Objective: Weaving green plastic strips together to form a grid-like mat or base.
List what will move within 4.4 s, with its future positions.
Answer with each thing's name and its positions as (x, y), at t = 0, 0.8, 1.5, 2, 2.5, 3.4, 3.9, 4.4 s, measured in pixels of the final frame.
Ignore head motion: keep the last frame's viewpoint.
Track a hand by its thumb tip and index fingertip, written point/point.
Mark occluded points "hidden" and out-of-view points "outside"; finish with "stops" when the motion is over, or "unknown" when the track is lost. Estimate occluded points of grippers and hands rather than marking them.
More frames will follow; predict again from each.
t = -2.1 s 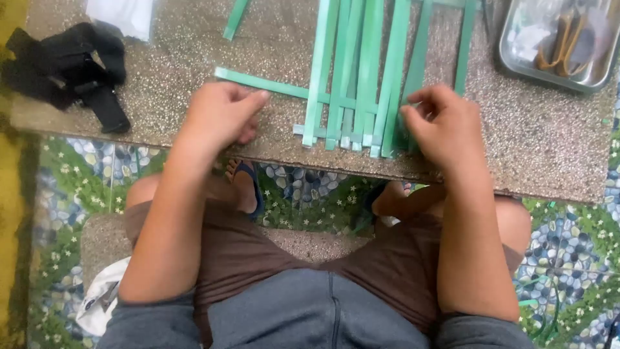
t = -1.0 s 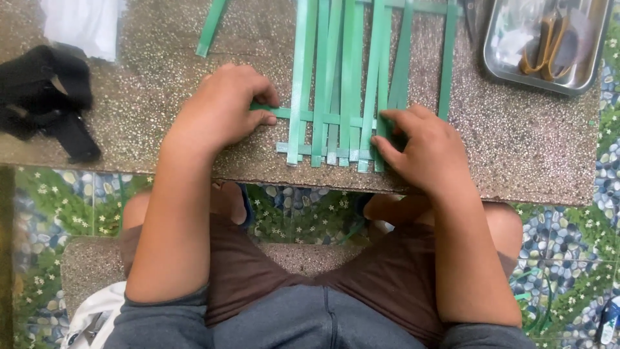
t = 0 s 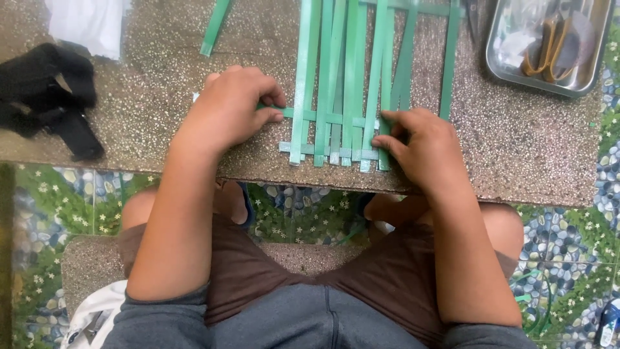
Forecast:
left hand: (283, 119)/(282, 110) (288, 121)/(282, 113) (278, 126)/(278, 103) (362, 148)/(368, 99) (378, 161)/(383, 109) stops
right hand: (375, 141)/(384, 110) (376, 143)/(381, 113) (398, 129)/(397, 103) (397, 120)/(399, 120) (391, 111)/(401, 119) (389, 103)/(397, 111) (399, 100)/(400, 105) (388, 99)/(405, 99)

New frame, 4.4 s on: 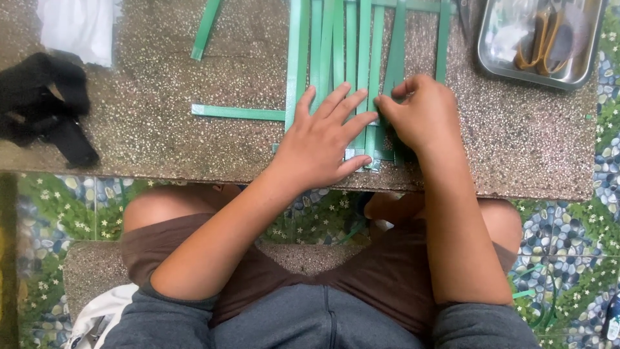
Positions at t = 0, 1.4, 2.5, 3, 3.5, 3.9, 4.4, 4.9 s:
right hand: (380, 98)/(397, 98) (391, 88)/(412, 68) (391, 87)/(399, 79) (391, 88)/(399, 78) (386, 91)/(395, 75) (383, 92)/(392, 76) (395, 107)/(413, 92) (397, 107)/(402, 99)

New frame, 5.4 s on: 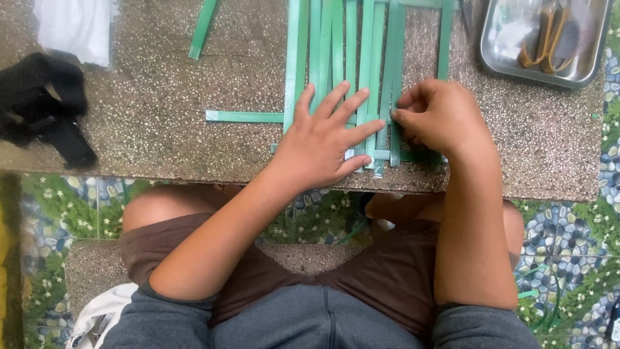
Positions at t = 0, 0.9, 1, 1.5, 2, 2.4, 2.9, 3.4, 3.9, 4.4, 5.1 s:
green plastic strip: (283, 117) (300, 118) (303, 117) (311, 116) (310, 117) (313, 115) (325, 117) stops
left hand: (371, 160)/(382, 122) (248, 124)/(250, 112) (254, 120)/(256, 114) (276, 118)/(276, 116) (231, 91)/(225, 98) (242, 95)/(240, 95) (263, 112)/(260, 102) (267, 112)/(264, 100) (281, 110)/(270, 95) (294, 119)/(270, 91) (297, 114)/(272, 95)
right hand: (397, 114)/(401, 109) (401, 122)/(396, 95) (401, 123)/(396, 97) (395, 118)/(397, 112) (399, 109)/(399, 111) (395, 113)/(400, 116) (392, 116)/(393, 111) (390, 118)/(394, 113) (392, 116)/(395, 111) (384, 117)/(389, 112) (380, 113)/(386, 116)

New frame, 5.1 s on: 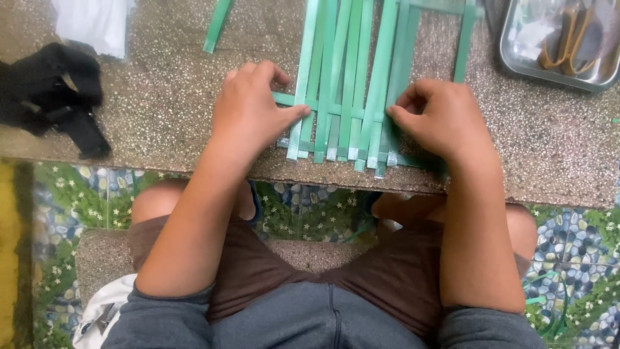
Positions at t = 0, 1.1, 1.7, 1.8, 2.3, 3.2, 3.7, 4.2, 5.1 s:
left hand: (311, 109)/(286, 89) (301, 109)/(283, 87) (300, 104)/(287, 86) (296, 103)/(287, 88) stops

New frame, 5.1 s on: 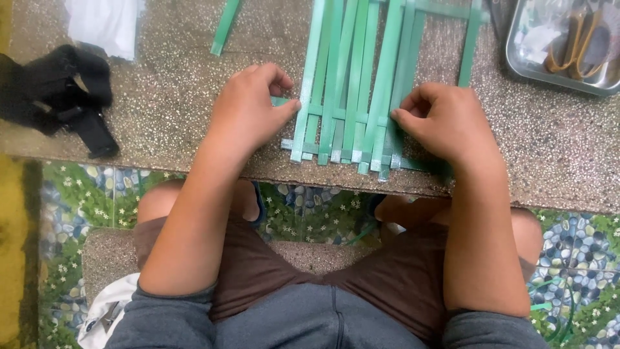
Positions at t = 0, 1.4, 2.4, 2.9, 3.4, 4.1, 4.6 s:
left hand: (297, 104)/(290, 92) (297, 162)/(295, 101) (289, 157)/(294, 104) (289, 157)/(294, 100) (289, 156)/(295, 101) (332, 131)/(292, 85) (332, 133)/(295, 88)
right hand: (399, 114)/(405, 117) (399, 122)/(404, 119) (409, 150)/(410, 126) (410, 145)/(404, 107) stops

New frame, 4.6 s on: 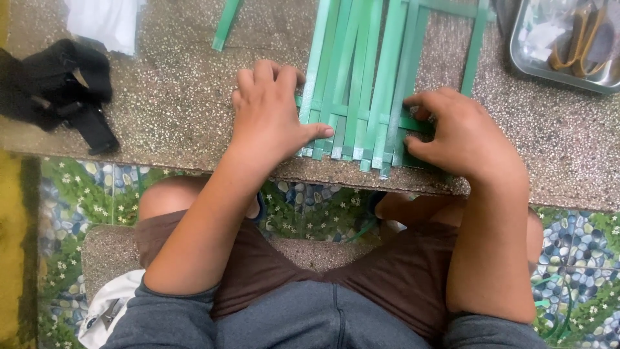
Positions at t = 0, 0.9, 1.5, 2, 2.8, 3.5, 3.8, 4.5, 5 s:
left hand: (334, 129)/(298, 84) (315, 116)/(288, 73) (309, 113)/(289, 76) (304, 108)/(294, 82) (301, 106)/(293, 83) (301, 104)/(294, 84) (302, 103)/(295, 85) (299, 108)/(295, 99) (300, 110)/(293, 102)
right hand: (411, 141)/(404, 105) (414, 134)/(416, 93) (378, 148)/(356, 130) (433, 115)/(422, 97) (394, 132)/(384, 117) (395, 130)/(385, 114) (397, 128)/(387, 112) (414, 116)/(405, 101) (385, 126)/(387, 95)

